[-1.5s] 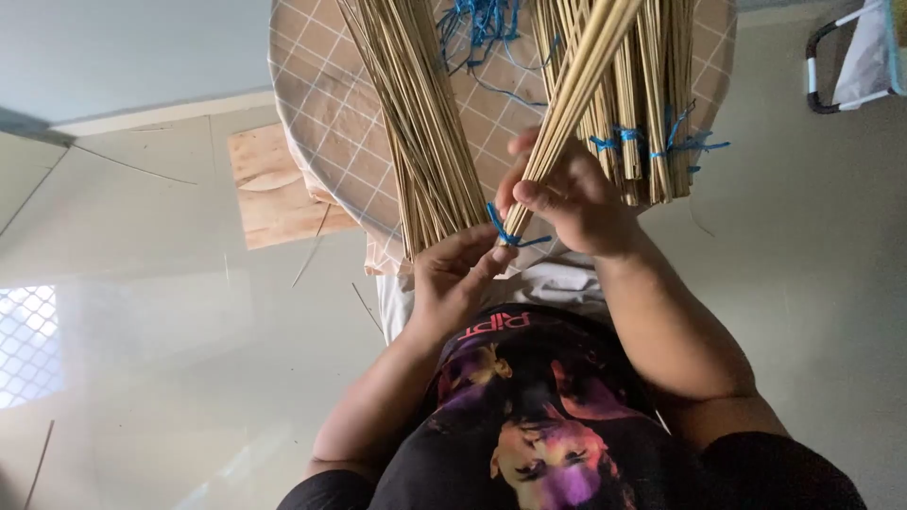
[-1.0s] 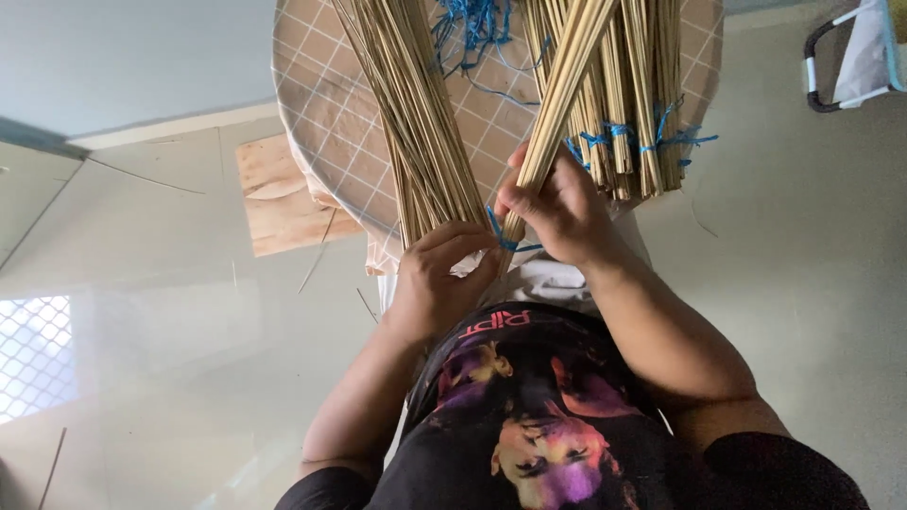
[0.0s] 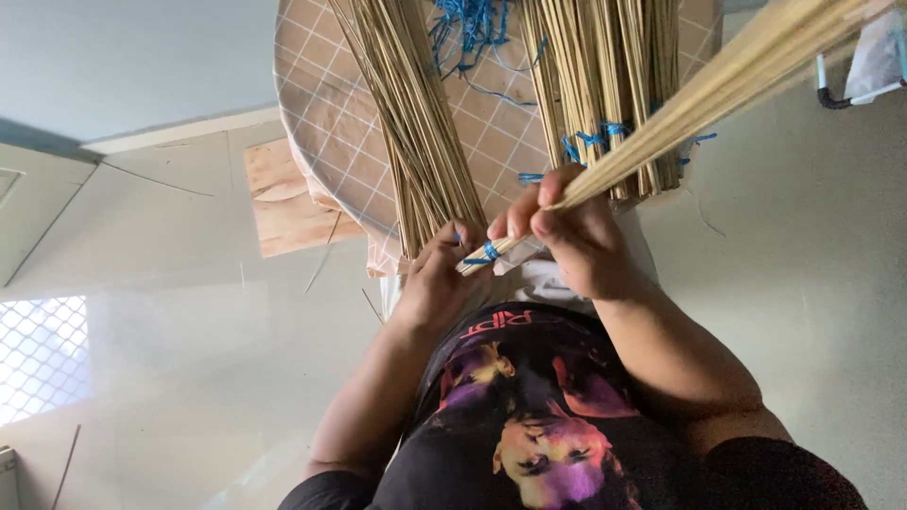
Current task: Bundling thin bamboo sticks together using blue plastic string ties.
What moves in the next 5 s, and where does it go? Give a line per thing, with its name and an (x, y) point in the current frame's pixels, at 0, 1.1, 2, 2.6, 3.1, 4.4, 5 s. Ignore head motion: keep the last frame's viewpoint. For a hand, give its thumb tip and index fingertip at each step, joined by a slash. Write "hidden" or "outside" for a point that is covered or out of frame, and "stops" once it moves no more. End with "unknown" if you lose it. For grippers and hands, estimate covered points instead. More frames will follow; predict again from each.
bundle of thin bamboo sticks: (680, 113) (442, 83) (427, 116) (424, 121) hidden hidden hidden
blue plastic string tie: (488, 254) (350, 237) (375, 136) (341, 216) (365, 139) hidden hidden
bundle of thin bamboo sticks: hidden hidden (543, 82) (543, 82) (543, 82) (546, 58) (512, 111)
blue plastic string tie: hidden hidden (555, 186) (555, 186) (555, 186) (542, 188) (526, 244)
left hand: (461, 255)/(464, 252) (351, 245)/(350, 238) (380, 153)/(380, 168) (410, 145)/(393, 139) (360, 150)/(356, 152) (417, 247)/(415, 236) (486, 277)/(487, 258)
right hand: (539, 218)/(547, 200) (458, 155)/(457, 157) (413, 198)/(444, 138) (421, 206)/(430, 147) (469, 200)/(477, 149) (548, 187)/(552, 165) (527, 264)/(518, 239)

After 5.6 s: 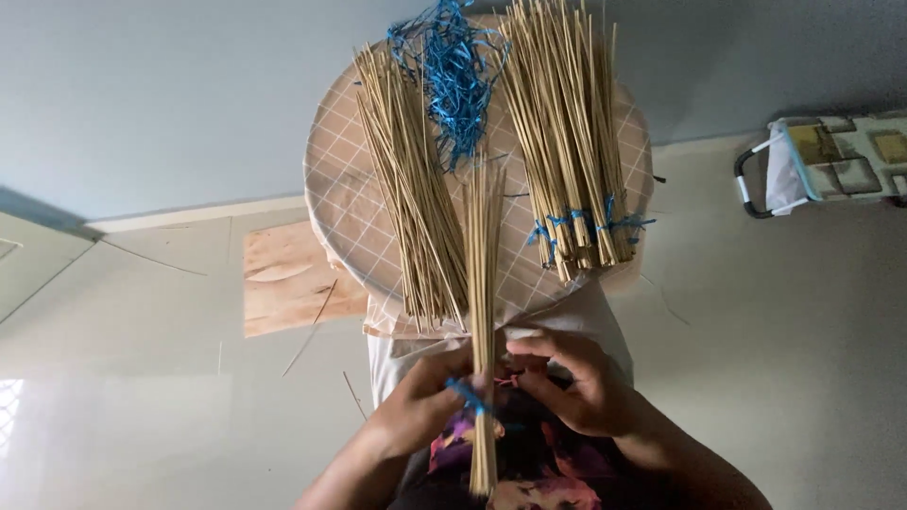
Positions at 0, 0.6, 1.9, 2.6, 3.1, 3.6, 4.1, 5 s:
bundle of thin bamboo sticks: (482, 319) (466, 182) (432, 156) (488, 167) (486, 172) (419, 176) (465, 177) (385, 199)
blue plastic string tie: (472, 397) (469, 318) (513, 277) (505, 281) (497, 288) (485, 311) (510, 309) (477, 322)
left hand: (485, 381)/(501, 384) (491, 301)/(485, 256) (497, 281)/(491, 281) (499, 290)/(496, 286) (491, 290)/(491, 290) (500, 326)/(490, 306) (467, 273)/(459, 249) (472, 255)/(475, 247)
right hand: (521, 383)/(510, 352) (512, 312)/(497, 256) (512, 292)/(503, 244) (510, 301)/(528, 234) (516, 307)/(541, 240) (515, 322)/(519, 258) (512, 311)/(524, 278) (496, 335)/(481, 263)

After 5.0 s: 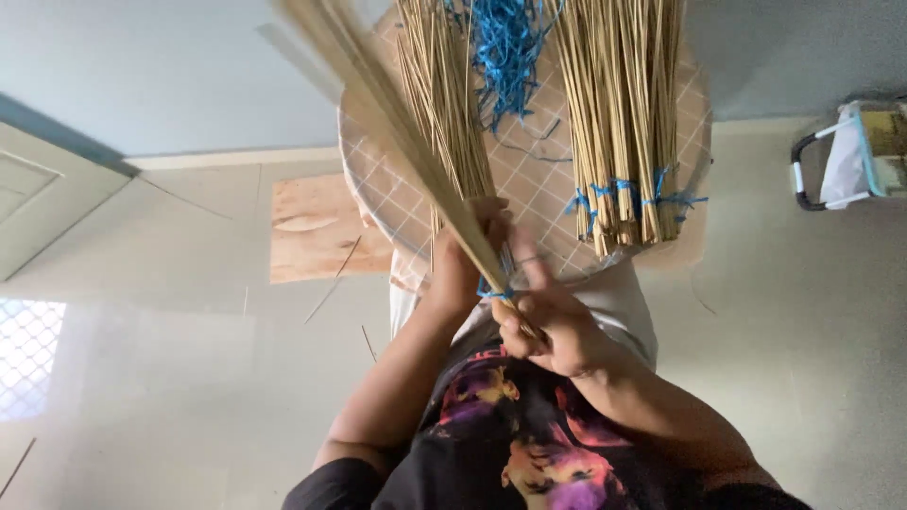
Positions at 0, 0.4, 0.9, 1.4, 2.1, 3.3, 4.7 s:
bundle of thin bamboo sticks: (411, 156) (483, 140) (463, 138) (502, 140) (469, 137) (478, 125) hidden
blue plastic string tie: (496, 292) (549, 266) (531, 263) (551, 272) (551, 264) (350, 353) outside
left hand: (499, 221)/(503, 213) (507, 296)/(530, 283) (526, 273)/(520, 264) (525, 319)/(525, 321) (478, 312)/(468, 274) (306, 409)/(320, 439) outside
right hand: (517, 306)/(508, 230) (573, 275)/(603, 192) (548, 275)/(593, 205) (565, 266)/(619, 201) (549, 259)/(599, 193) (515, 228)/(519, 194) (577, 262)/(571, 236)

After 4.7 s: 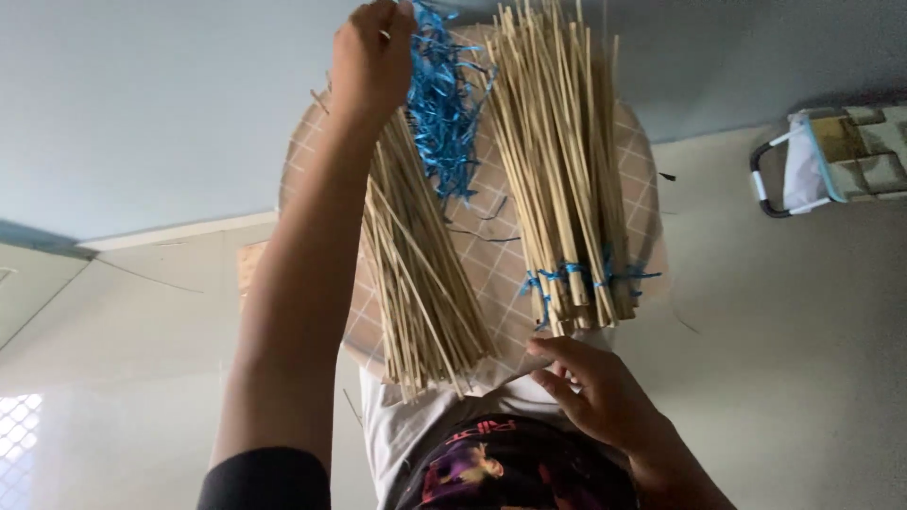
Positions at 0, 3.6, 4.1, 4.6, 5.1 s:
bundle of thin bamboo sticks: hidden (467, 257) (453, 256) (435, 226) (446, 245)
blue plastic string tie: hidden (500, 385) (500, 399) (485, 373) (487, 355)
left hand: (402, 12)/(407, 25) (499, 378)/(489, 385) (505, 386)/(501, 383) (478, 366)/(489, 339) (477, 364)/(454, 307)
right hand: (539, 380)/(532, 345) outside (776, 419)/(776, 404) (639, 400)/(635, 385) (479, 387)/(479, 373)

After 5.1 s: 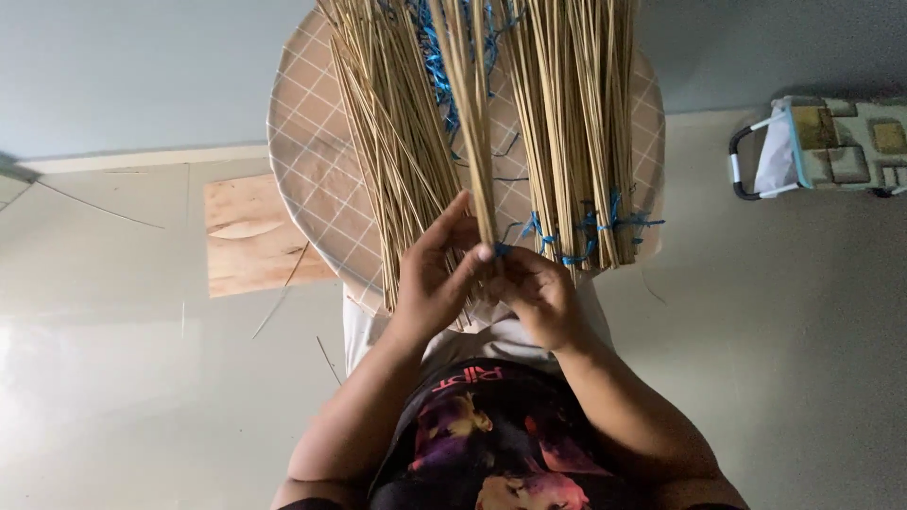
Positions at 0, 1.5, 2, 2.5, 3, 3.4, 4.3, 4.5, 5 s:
bundle of thin bamboo sticks: (473, 135) (471, 151) (467, 152) (541, 131) (443, 142) (447, 157) hidden hidden hidden
blue plastic string tie: (500, 251) (489, 273) (502, 290) (491, 292) (303, 345) (301, 336) outside hidden hidden
left hand: (496, 250)/(476, 197) (503, 282)/(507, 269) (490, 312)/(500, 288) (454, 346)/(465, 349) (288, 352)/(322, 351) (297, 333)/(329, 323) (460, 15)/outside (441, 49)/(470, 21) (412, 231)/(415, 216)
right hand: (486, 286)/(487, 274) (498, 292)/(545, 225) (513, 292)/(553, 238) (539, 256)/(579, 200) (484, 273)/(478, 225) (480, 281)/(490, 234) (535, 300)/(527, 262) (545, 293)/(534, 260) (582, 229)/(603, 210)

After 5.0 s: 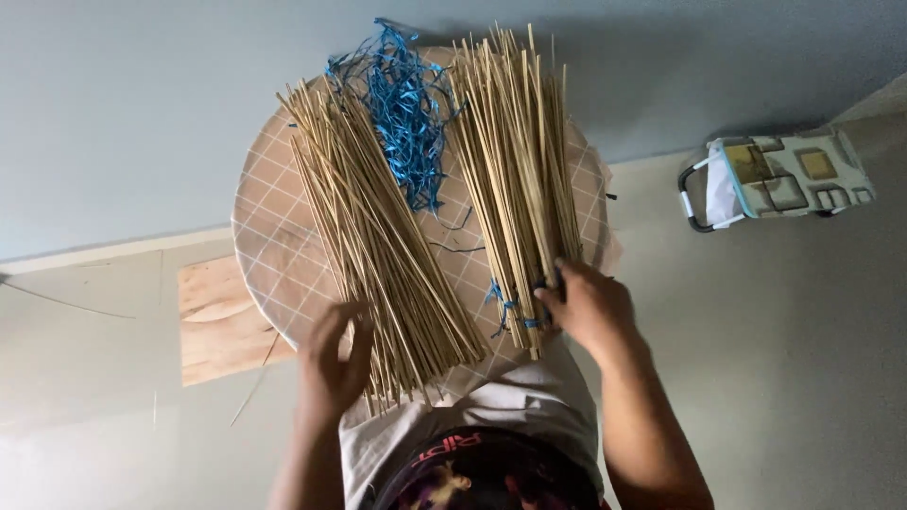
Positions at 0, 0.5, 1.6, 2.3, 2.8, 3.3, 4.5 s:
bundle of thin bamboo sticks: (541, 191) (543, 207) (445, 245) (424, 254) (428, 261) (367, 307) (403, 235)
blue plastic string tie: hidden (581, 304) (455, 361) (455, 390) (435, 394) (431, 407) (317, 366)
left hand: (373, 321)/(375, 305) (438, 387)/(439, 379) (410, 326)/(445, 279) (433, 387)/(437, 392) (414, 370)/(431, 381) (480, 347)/(483, 345) (293, 382)/(299, 366)
right hand: (543, 292)/(561, 270) (548, 316)/(551, 286) (452, 396)/(436, 382) (434, 410)/(439, 395) (439, 442)/(419, 437) (427, 479)/(407, 474) (445, 341)/(453, 352)

